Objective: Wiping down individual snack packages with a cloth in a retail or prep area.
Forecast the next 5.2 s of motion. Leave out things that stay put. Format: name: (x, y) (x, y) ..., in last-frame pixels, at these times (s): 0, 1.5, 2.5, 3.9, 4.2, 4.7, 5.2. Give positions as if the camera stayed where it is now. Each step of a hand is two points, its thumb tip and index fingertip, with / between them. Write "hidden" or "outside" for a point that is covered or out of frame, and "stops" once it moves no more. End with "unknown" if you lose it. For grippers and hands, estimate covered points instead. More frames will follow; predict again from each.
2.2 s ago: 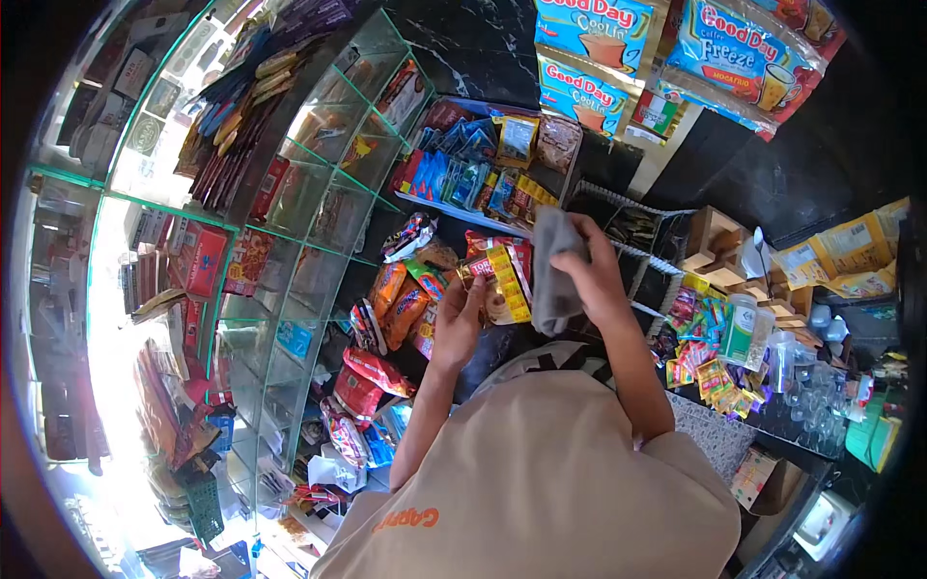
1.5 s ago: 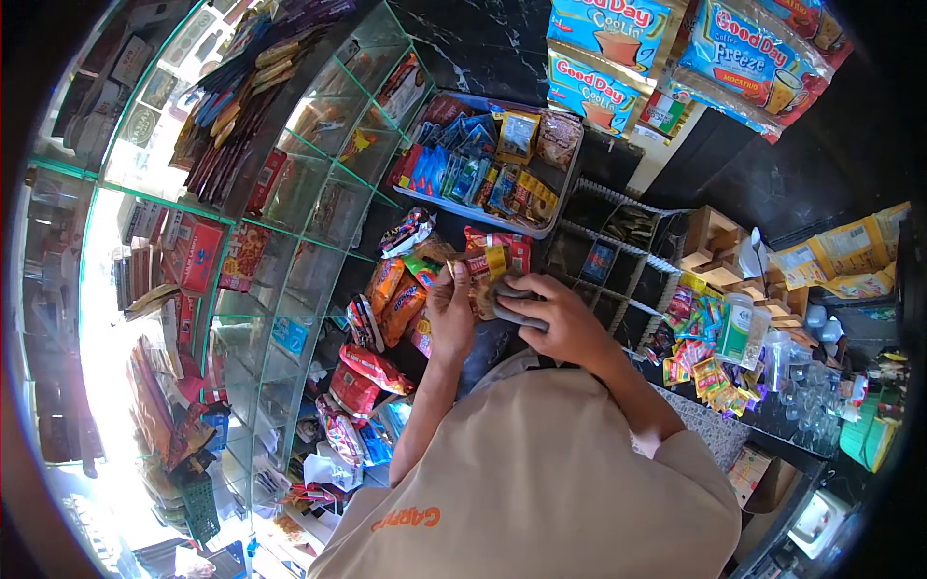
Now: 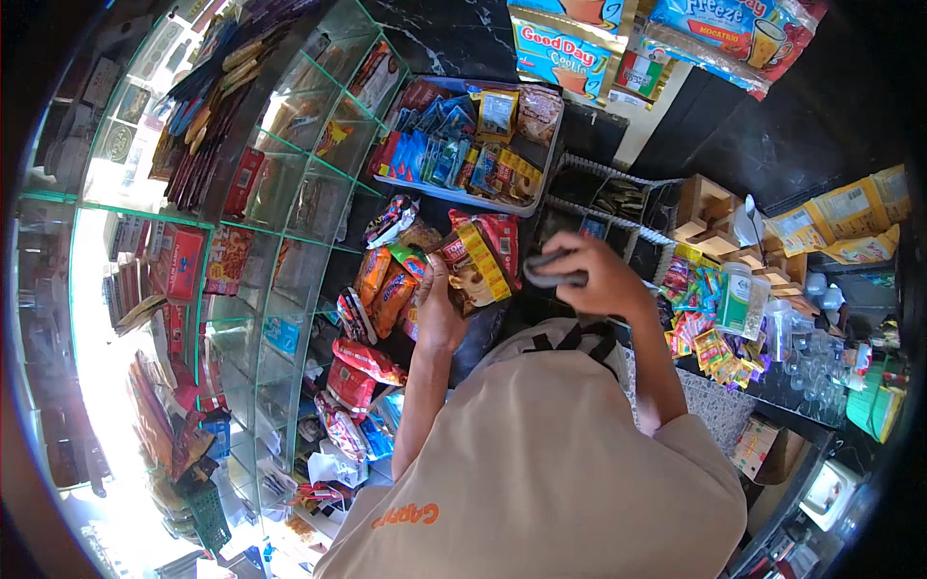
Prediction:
grey cloth: (550, 271) (501, 284) (474, 258) (478, 293) (508, 278) (490, 315) (492, 264)
brown and yellow coffee sachet: (477, 266) (470, 253) (481, 289) (480, 251) (482, 262) (469, 256) (459, 248)
left hand: (433, 257)/(455, 241) (438, 247)/(462, 231) (474, 274)/(484, 260) (446, 249)/(465, 227) (451, 256)/(474, 232) (425, 246)/(448, 219) (453, 256)/(461, 245)
right hand: (565, 290)/(536, 272) (520, 311)/(491, 292) (496, 278)/(463, 264) (497, 315)/(476, 306) (524, 300)/(496, 286) (509, 331)/(482, 323) (503, 284)/(479, 257)

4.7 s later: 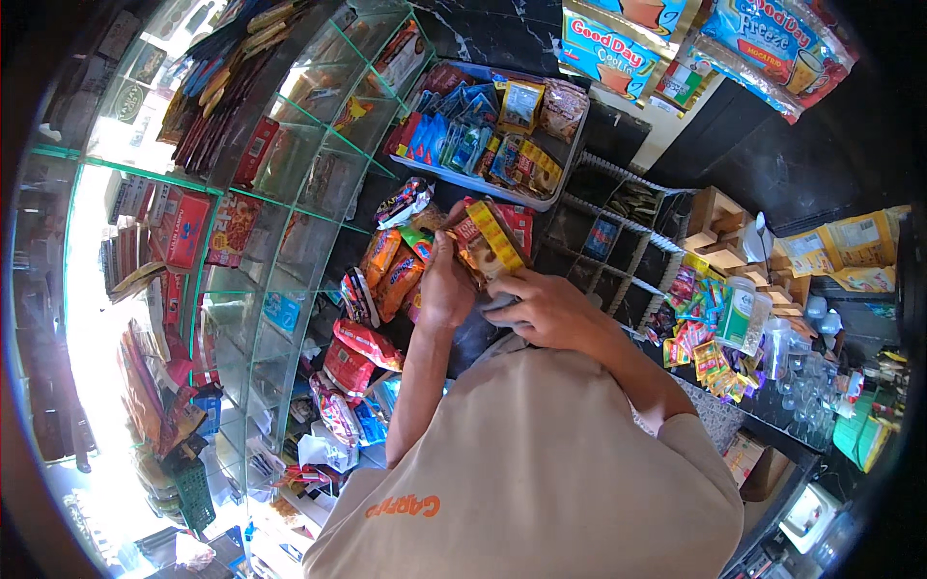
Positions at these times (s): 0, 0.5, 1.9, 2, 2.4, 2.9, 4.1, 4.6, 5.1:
grey cloth: (501, 305) (509, 253) (560, 239) (561, 227) (522, 264) (558, 212) (516, 263) (549, 228) (536, 225)
brown and yellow coffee sachet: (485, 243) (475, 234) (478, 248) (481, 253) (465, 242) (480, 240) (485, 230) (505, 252) (506, 259)
left hand: (441, 229)/(467, 204) (469, 242)/(477, 232) (442, 239)/(473, 228) (447, 243)/(478, 232) (434, 236)/(460, 221) (444, 237)/(468, 223) (466, 239)/(486, 230) (508, 265)/(500, 228) (509, 276)/(507, 243)
right hand: (519, 324)/(493, 313) (518, 275)/(497, 246) (566, 259)/(547, 237) (567, 251)/(548, 226) (530, 289)/(511, 267) (564, 234)/(545, 205) (525, 290)/(505, 263) (551, 251)/(542, 223) (540, 241)/(528, 216)

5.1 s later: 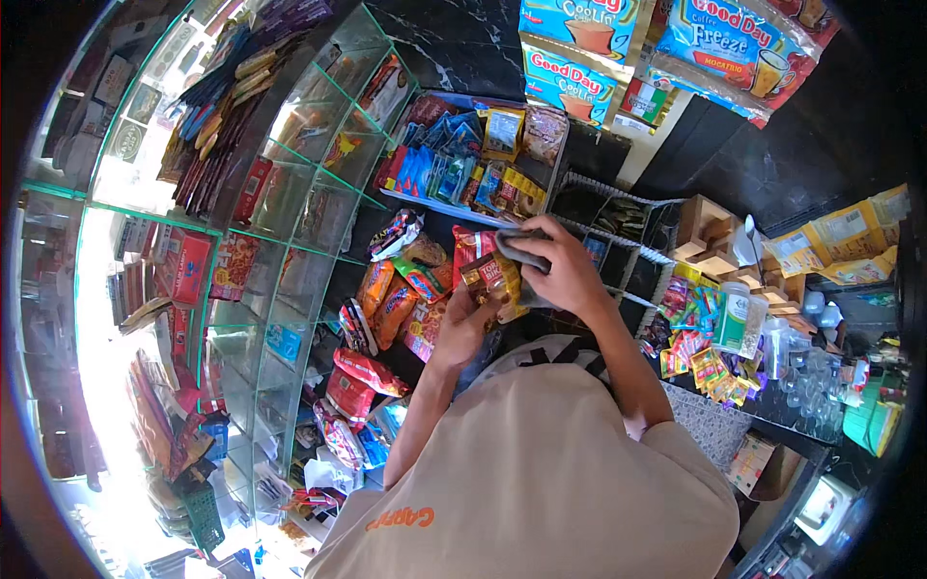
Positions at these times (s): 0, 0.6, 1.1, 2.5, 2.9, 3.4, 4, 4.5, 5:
grey cloth: (521, 250) (477, 289) (497, 341) (492, 286) (491, 305) (557, 297) (504, 298) (475, 257) (524, 235)
brown and yellow coffee sachet: (495, 285) (483, 323) (465, 285) (469, 251) (473, 255) (483, 271) (483, 263) (480, 293) (489, 285)
left hand: (498, 301)/(495, 269) (448, 273)/(483, 261) (417, 263)/(456, 244) (443, 254)/(472, 243) (439, 254)/(472, 242) (462, 261)/(483, 252) (463, 274)/(488, 254) (468, 292)/(469, 257) (467, 295)/(476, 265)
right hand: (526, 266)/(513, 242) (488, 317)/(469, 293) (517, 353)/(493, 351) (503, 310)/(479, 289) (509, 329)/(485, 318) (553, 278)/(544, 255) (508, 300)/(490, 275) (494, 278)/(471, 260) (528, 249)/(513, 221)

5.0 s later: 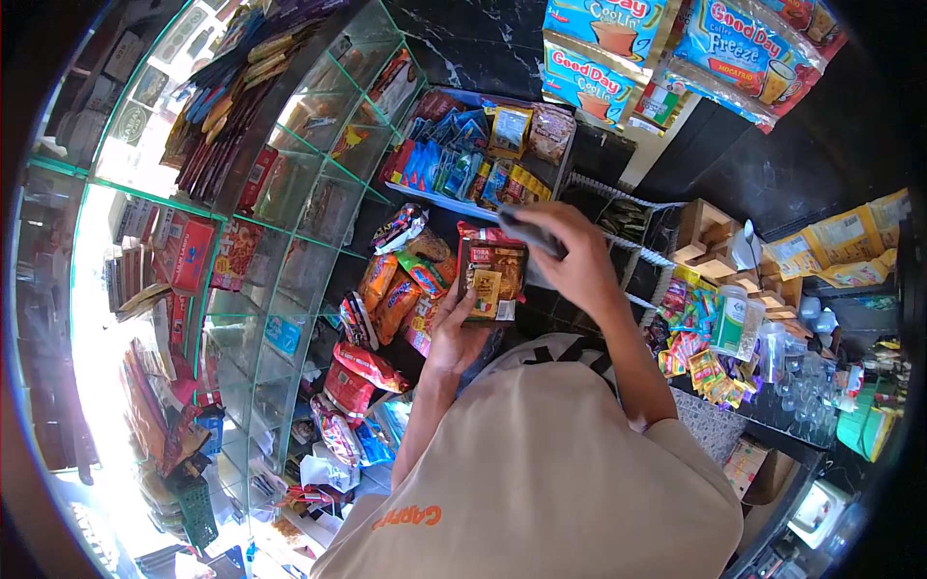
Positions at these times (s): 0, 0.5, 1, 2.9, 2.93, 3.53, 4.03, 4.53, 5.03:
grey cloth: (530, 232) (523, 265) (485, 278) (535, 278) (541, 270) (506, 294) (529, 264) (540, 298) (496, 282)
brown and yellow coffee sachet: (492, 281) (491, 284) (483, 294) (478, 268) (478, 268) (466, 263) stops
left hand: (471, 290)/(480, 261) (464, 287)/(476, 264) (485, 315)/(482, 265) (461, 273)/(471, 255) (463, 275)/(472, 257) (457, 276)/(465, 260) (454, 274)/(463, 257) (464, 278)/(469, 262) (470, 278)/(477, 263)
right hand: (533, 245)/(520, 217) (543, 285)/(521, 269) (503, 294)/(481, 284) (545, 290)/(523, 269) (545, 284)/(523, 260) (519, 320)/(490, 292) (530, 281)/(512, 250) (549, 312)/(520, 293) (507, 307)/(490, 285)

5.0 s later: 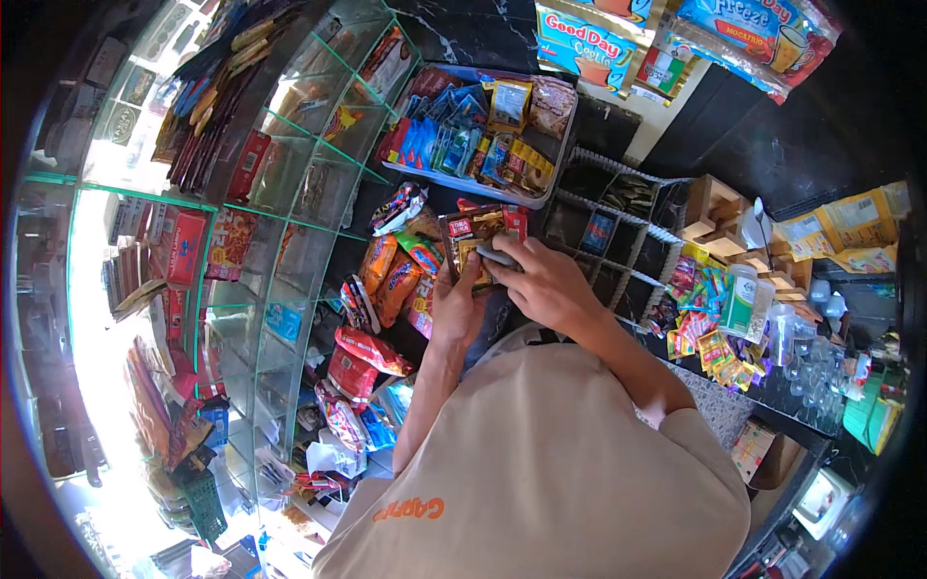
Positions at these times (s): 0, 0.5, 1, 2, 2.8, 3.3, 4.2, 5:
grey cloth: (498, 261) (533, 258) (522, 282) (507, 254) (501, 264) (512, 265) (522, 216) (536, 237)
brown and yellow coffee sachet: (472, 242) (456, 236) (454, 235) (469, 237) (458, 233) (462, 236) (495, 257) (474, 250)
left hand: (471, 256)/(478, 241) (443, 246)/(456, 230) (447, 244)/(451, 228) (466, 251)/(476, 237) (457, 246)/(466, 231) (455, 247)/(465, 232) (502, 277)/(501, 246) (476, 268)/(473, 245)
right hand: (511, 286)/(492, 263) (538, 268)/(514, 246) (528, 289)/(510, 271) (517, 283)/(497, 255) (504, 295)/(497, 280) (515, 280)/(508, 271) (529, 229)/(509, 208) (538, 254)/(521, 231)

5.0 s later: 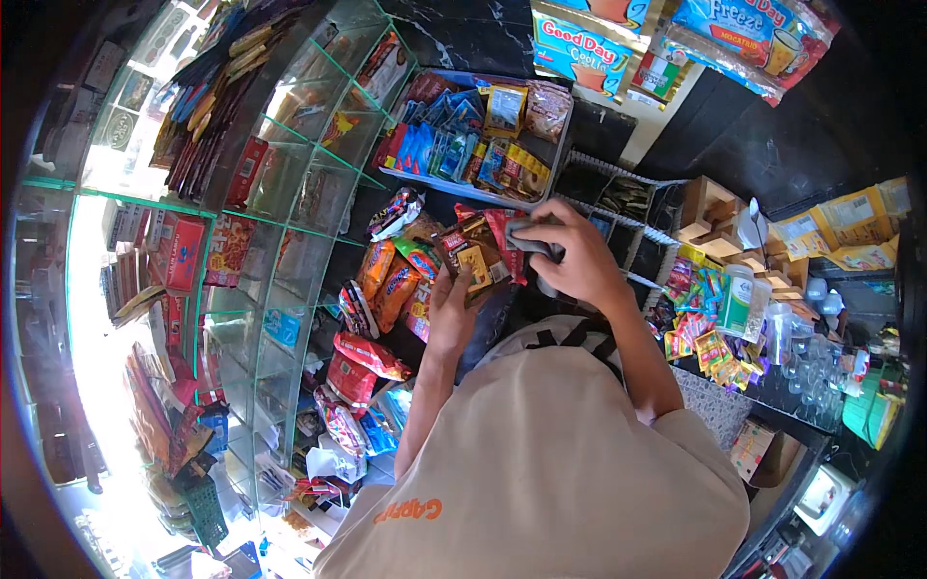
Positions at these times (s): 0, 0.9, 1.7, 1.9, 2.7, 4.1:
grey cloth: (533, 243) (528, 289) (534, 245) (493, 243) (542, 279) (568, 167)
brown and yellow coffee sachet: (472, 256) (477, 244) (497, 257) (481, 253) (475, 248) (511, 169)
left hand: (474, 274)/(471, 251) (453, 250)/(476, 228) (482, 256)/(487, 247) (478, 255)/(487, 248) (453, 259)/(459, 249) (519, 174)/(502, 170)
right hand: (535, 260)/(518, 237) (533, 280)/(511, 250) (530, 223)/(534, 198) (494, 242)/(490, 218) (541, 270)/(525, 262) (537, 162)/(536, 132)

